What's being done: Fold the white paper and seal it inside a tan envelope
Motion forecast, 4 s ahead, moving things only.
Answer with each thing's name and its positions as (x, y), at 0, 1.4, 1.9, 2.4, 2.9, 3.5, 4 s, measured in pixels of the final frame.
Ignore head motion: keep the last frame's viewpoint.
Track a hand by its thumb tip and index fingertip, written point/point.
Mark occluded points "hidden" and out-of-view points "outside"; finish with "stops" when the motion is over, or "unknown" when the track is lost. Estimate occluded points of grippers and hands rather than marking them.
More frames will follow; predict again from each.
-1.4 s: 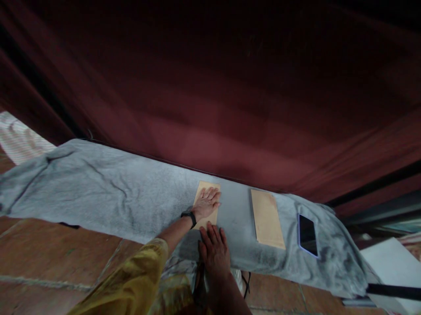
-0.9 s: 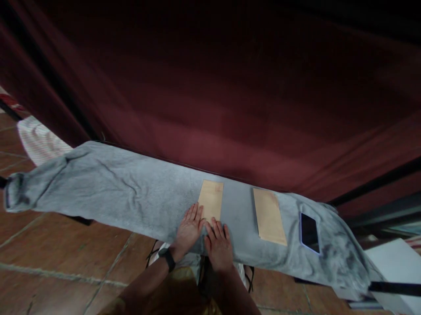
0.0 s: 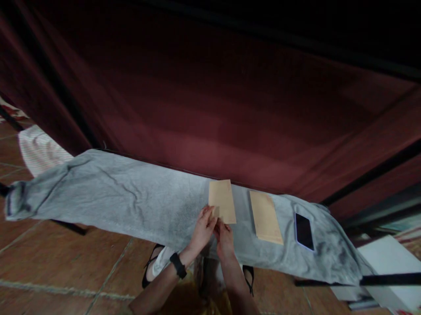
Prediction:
tan envelope: (222, 201) (213, 207) stops
left hand: (215, 218)/(217, 210) (224, 204)/(227, 196) (221, 224)/(226, 213) (217, 253)/(225, 234) (217, 257)/(222, 238) (217, 255)/(223, 234) (214, 252)/(220, 233)
right hand: (219, 220)/(214, 221) (215, 239)/(213, 227) (222, 239)/(218, 229) (221, 237)/(221, 226) (214, 217)/(214, 208) (215, 209)/(217, 199) (218, 222)/(219, 211)

